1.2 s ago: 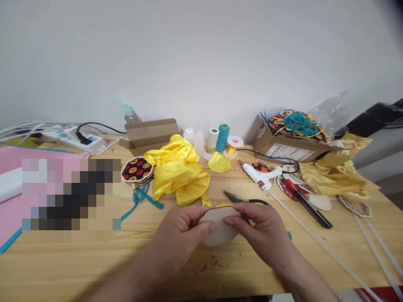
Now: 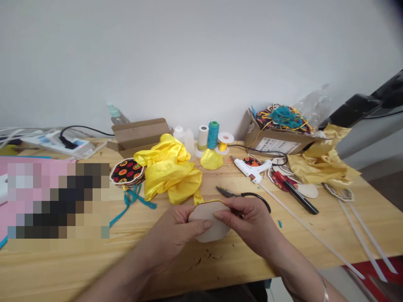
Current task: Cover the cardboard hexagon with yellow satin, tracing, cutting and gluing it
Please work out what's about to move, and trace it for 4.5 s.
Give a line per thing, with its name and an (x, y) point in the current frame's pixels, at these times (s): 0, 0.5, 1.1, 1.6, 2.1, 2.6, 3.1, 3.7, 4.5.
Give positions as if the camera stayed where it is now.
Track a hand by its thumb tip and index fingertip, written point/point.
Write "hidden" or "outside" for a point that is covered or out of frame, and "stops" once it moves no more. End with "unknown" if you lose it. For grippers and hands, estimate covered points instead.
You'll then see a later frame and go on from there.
cardboard hexagon: (210, 221) (205, 218) (196, 213) (196, 212) (200, 218) (203, 222) stops
black scissors: (240, 197) (240, 197) (241, 202) (257, 205) (256, 221) (250, 230) (253, 234) stops
yellow satin cutout: (212, 200) (211, 196) (202, 189) (202, 189) (205, 199) (206, 207) stops
left hand: (217, 219)/(222, 216) (213, 216)/(217, 209) (199, 208)/(201, 198) (198, 209)/(200, 200) (202, 217)/(207, 203) (205, 225)/(213, 207) stops
right hand: (215, 213)/(212, 222) (239, 200)/(233, 192) (265, 214)/(248, 205) (261, 216)/(255, 210) (244, 251)/(250, 224) (236, 260)/(252, 239) (241, 272)/(260, 243) (242, 275)/(267, 243) (243, 264)/(270, 253)

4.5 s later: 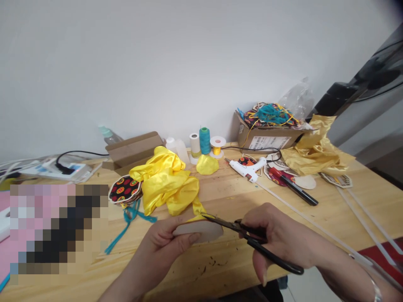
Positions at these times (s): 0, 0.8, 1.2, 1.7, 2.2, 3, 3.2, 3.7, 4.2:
cardboard hexagon: (199, 231) (198, 230) (204, 236) (204, 238) (205, 238) (206, 239) (204, 232) (189, 197) (187, 198)
black scissors: (253, 237) (257, 231) (261, 237) (259, 240) (259, 239) (260, 238) (267, 214) (265, 215) (271, 209)
yellow satin cutout: (200, 217) (201, 217) (207, 226) (210, 228) (210, 228) (205, 232) (208, 222) hidden hidden
left hand: (201, 232)/(208, 214) (200, 234)/(208, 220) (205, 240)/(216, 220) (205, 241)/(218, 223) (206, 241)/(220, 230) (206, 241)/(221, 231) (204, 234)/(213, 220) (189, 195)/(188, 182) (193, 195)/(187, 185)
right hand: (244, 268)/(269, 253) (249, 247)/(253, 248) (259, 276)/(266, 244) (252, 264)/(270, 249) (255, 253)/(270, 249) (260, 244)/(277, 252) (254, 228)/(266, 236) (274, 222)/(272, 225) (279, 213)/(273, 207)

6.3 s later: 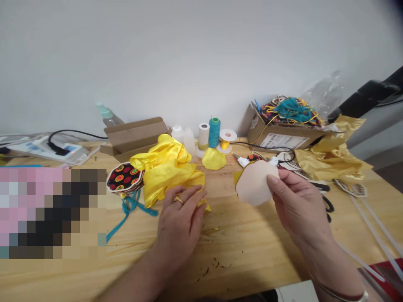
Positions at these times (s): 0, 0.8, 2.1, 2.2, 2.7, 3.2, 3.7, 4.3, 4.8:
cardboard hexagon: (257, 183) hidden (227, 215) (241, 235) (222, 208) (223, 210) (242, 188) (236, 194) (237, 192)
yellow satin cutout: (238, 178) (222, 225) (222, 218) (222, 217) (207, 217) (211, 215) (217, 208) stops
left hand: (201, 203)/(206, 191) (176, 182)/(179, 181) (198, 181)/(210, 181) (196, 179)/(213, 183) (210, 202)/(209, 189) (207, 197)/(208, 186) (206, 197)/(207, 188) (199, 195)/(201, 186) (210, 210)/(212, 212)
right hand: (268, 174)/(267, 173) (235, 225)/(231, 231) (232, 198)/(226, 198) (236, 205)/(228, 204) (224, 198)/(224, 202) (224, 236)/(217, 192) (237, 203)/(237, 177) (235, 213)/(233, 184) (236, 209)/(233, 182)

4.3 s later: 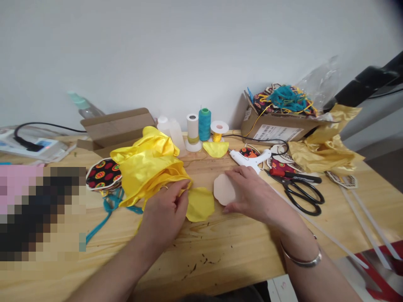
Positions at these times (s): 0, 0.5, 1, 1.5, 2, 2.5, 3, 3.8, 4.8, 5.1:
cardboard hexagon: (227, 189) (227, 187) (213, 192) (211, 192) (212, 193) (211, 197) (211, 206) stops
yellow satin cutout: (200, 204) (207, 206) (186, 189) (228, 206) (236, 186) (238, 186) (225, 170) (213, 168) stops
left hand: (186, 191)/(190, 182) (199, 207)/(202, 208) (182, 184)/(182, 187) (205, 206)/(210, 199) (211, 209)/(202, 177) (207, 212)/(199, 178) (206, 219)/(205, 182) (188, 198)/(203, 192) (200, 203)/(198, 179) (192, 198)/(193, 178)
right hand: (225, 209)/(224, 179) (226, 205)/(224, 177) (213, 213)/(212, 171) (223, 193)/(225, 197) (239, 170)/(236, 161) (239, 175)/(236, 168) (232, 176)/(227, 178) (224, 181)/(212, 181) (257, 152)/(251, 148) (211, 135)/(208, 131)

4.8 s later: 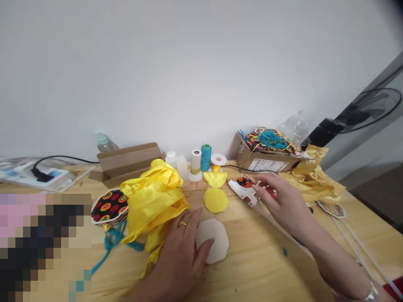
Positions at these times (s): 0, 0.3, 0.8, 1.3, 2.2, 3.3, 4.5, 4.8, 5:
yellow satin cutout: (215, 179) (215, 179) (215, 179) (209, 176) (208, 177) (200, 203) stops
translucent glue bottle: (182, 167) (182, 167) (182, 167) (182, 167) (182, 167) (182, 170) (214, 217) (232, 217) (242, 202)
left hand: (204, 236)/(201, 210) (196, 231)/(198, 209) (196, 232)/(197, 211) (195, 231)/(195, 211) (195, 232)/(196, 213) (192, 230)/(192, 209) (212, 251)/(211, 252) (218, 264)/(219, 252) (219, 272)/(219, 266)
right hand: (253, 185)/(248, 181) (214, 169)/(211, 165) (235, 186)/(234, 188) (210, 185)/(213, 182) (210, 185)/(212, 175) (183, 174)/(189, 170) (216, 229)/(201, 228) (228, 210)/(222, 200) (225, 210)/(227, 198)

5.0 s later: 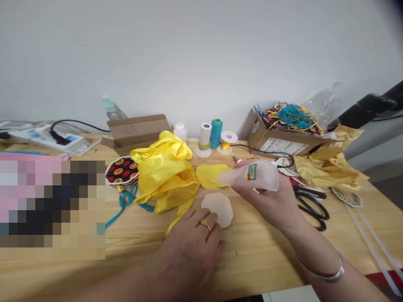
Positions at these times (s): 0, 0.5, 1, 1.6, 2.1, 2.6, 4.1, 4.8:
translucent glue bottle: (253, 175) (242, 182) (237, 180) (234, 182) (233, 185) (240, 180) (242, 180) (246, 182)
left hand: (222, 236)/(222, 231) (218, 231)/(222, 230) (217, 227)/(221, 228) (217, 223)/(221, 225) (218, 224)/(222, 224) (217, 222)/(221, 224) (214, 225)/(219, 227) (213, 224)/(217, 228)
right hand: (234, 181)/(237, 170) (228, 184)/(232, 185) (224, 185)/(229, 187) (221, 187)/(226, 188) (219, 189)/(225, 189) (228, 182)/(232, 185) (231, 181)/(235, 185) (234, 182)/(240, 186)

